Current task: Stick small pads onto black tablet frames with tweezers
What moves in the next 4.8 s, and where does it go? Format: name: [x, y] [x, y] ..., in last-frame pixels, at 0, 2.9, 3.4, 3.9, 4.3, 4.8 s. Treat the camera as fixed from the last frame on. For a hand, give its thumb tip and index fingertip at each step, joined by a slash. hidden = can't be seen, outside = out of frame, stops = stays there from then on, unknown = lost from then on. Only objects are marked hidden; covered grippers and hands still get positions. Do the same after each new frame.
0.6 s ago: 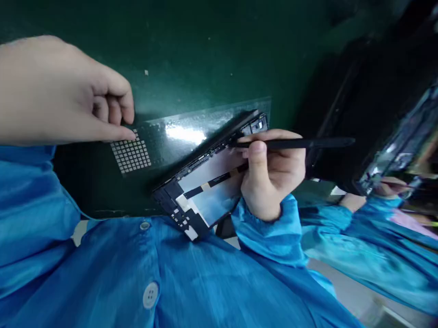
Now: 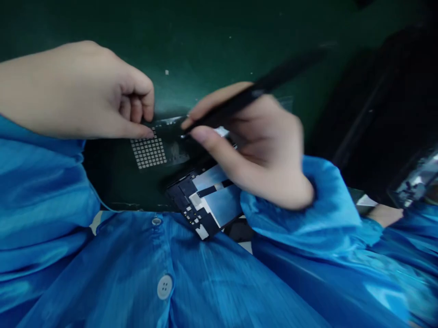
black tweezers: [250, 94] [348, 195] [355, 198] hidden hidden hidden
clear sheet of small pads: [198, 135] [222, 132] stops
black tablet frame: [216, 187] [256, 175] [244, 172] [262, 187] [428, 24] outside
left hand: [150, 136]/[132, 116] [228, 199]/[209, 162] [218, 199]/[201, 158] [236, 173]/[228, 155] [310, 80]/outside outside
right hand: [194, 138]/[190, 129] [307, 189]/[312, 186] [312, 190]/[318, 188] [250, 221]/[250, 218] [404, 85]/outside outside

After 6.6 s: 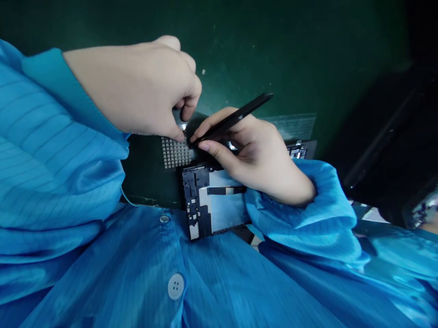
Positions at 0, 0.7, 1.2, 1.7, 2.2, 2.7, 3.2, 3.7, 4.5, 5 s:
black tweezers: [231, 119] [280, 197] [307, 157] [280, 192] [301, 161] [241, 134] [298, 196] [280, 215] [242, 133] [344, 190]
clear sheet of small pads: [229, 141] [236, 140] [234, 138] [235, 142] [236, 138] [233, 143] [235, 144] [233, 142] [238, 143] [239, 140]
left hand: [206, 76]/[176, 105] [232, 120]/[183, 122] [227, 141]/[180, 122] [238, 141]/[183, 125] [240, 148]/[182, 126] [235, 140]/[182, 128] [216, 138]/[182, 124] [208, 136]/[183, 121] [242, 152]/[181, 127] unknown
right hand: [192, 146]/[192, 139] [235, 185]/[250, 187] [230, 163]/[242, 151] [236, 187]/[250, 180] [228, 166]/[237, 157] [199, 153]/[203, 144] [260, 183]/[272, 181] [237, 192]/[251, 189] [208, 155]/[213, 147] [300, 173]/[310, 172]

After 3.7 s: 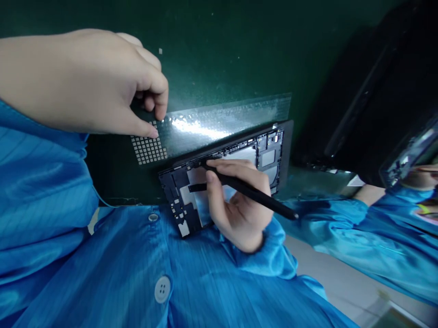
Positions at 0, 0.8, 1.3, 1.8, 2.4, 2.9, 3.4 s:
black tweezers: [250, 191] [199, 115] [315, 156] [268, 139] [200, 129] [326, 152] [346, 140]
clear sheet of small pads: [209, 128] [207, 128] [212, 125] [216, 121] [208, 129] [214, 125] [214, 125]
left hand: [169, 125]/[152, 115] [192, 134]/[149, 122] unknown
right hand: [211, 177]/[217, 171] [172, 145]/[176, 135] [272, 146]/[281, 143] [206, 157]/[207, 149] [170, 151]/[168, 147] [284, 141]/[288, 143] [241, 148]/[243, 138]

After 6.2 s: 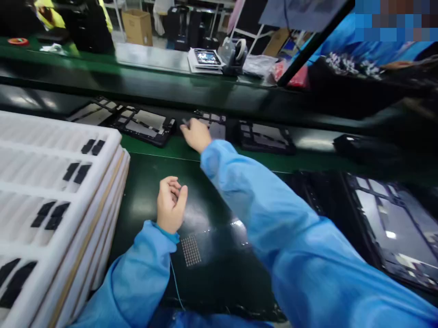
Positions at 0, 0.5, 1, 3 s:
black tweezers: [254, 218] [201, 161] [383, 285] [244, 246]
black tablet frame: [144, 124] [168, 144] [273, 281] [253, 277]
left hand: [183, 183]/[177, 178] [162, 155]/[166, 154] [250, 274]/[256, 259] [194, 239]/[181, 220]
right hand: [182, 127]/[184, 128] [187, 159]/[190, 168] [356, 278]/[358, 268] [220, 255]/[215, 249]

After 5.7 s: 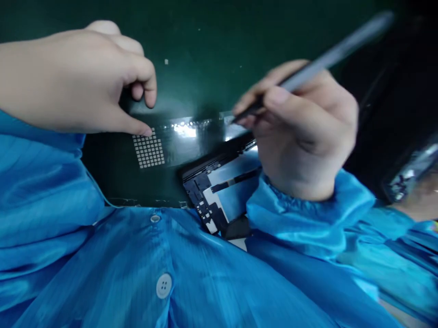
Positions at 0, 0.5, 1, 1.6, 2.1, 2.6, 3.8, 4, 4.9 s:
black tweezers: [311, 69] [336, 149] [268, 101] [190, 106] [350, 137] [285, 99] [346, 196] [347, 196] [414, 30]
black tablet frame: [236, 182] [236, 182] [236, 182] [236, 182] [236, 182] [236, 182] [283, 179] [299, 181] hidden
right hand: [194, 128]/[206, 112] [284, 144]/[288, 139] [210, 135]/[209, 126] [162, 134]/[160, 131] [299, 131]/[300, 131] [212, 132]/[212, 127] [319, 189]/[317, 185] [317, 188]/[317, 185] outside/[351, 6]

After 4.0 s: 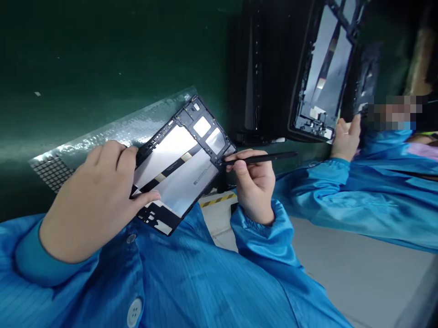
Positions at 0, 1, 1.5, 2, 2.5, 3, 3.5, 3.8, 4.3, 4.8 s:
black tweezers: [260, 159] [169, 16] hidden hidden outside hidden hidden [361, 279] [19, 123] [23, 139]
clear sheet of small pads: [116, 133] [116, 133] [116, 133] [106, 148] [106, 143] [111, 147] [105, 136] [105, 136] [80, 140] [87, 140]
black tablet frame: hidden outside outside outside outside outside outside [142, 173] [151, 200] [151, 200]
left hand: [164, 198]/[142, 164] outside outside [92, 145]/[94, 125] [279, 118]/[275, 80] [209, 162]/[195, 123] outside [127, 163]/[133, 131] outside outside/[38, 155]
right hand: [235, 160]/[238, 157] outside/[127, 13] unknown

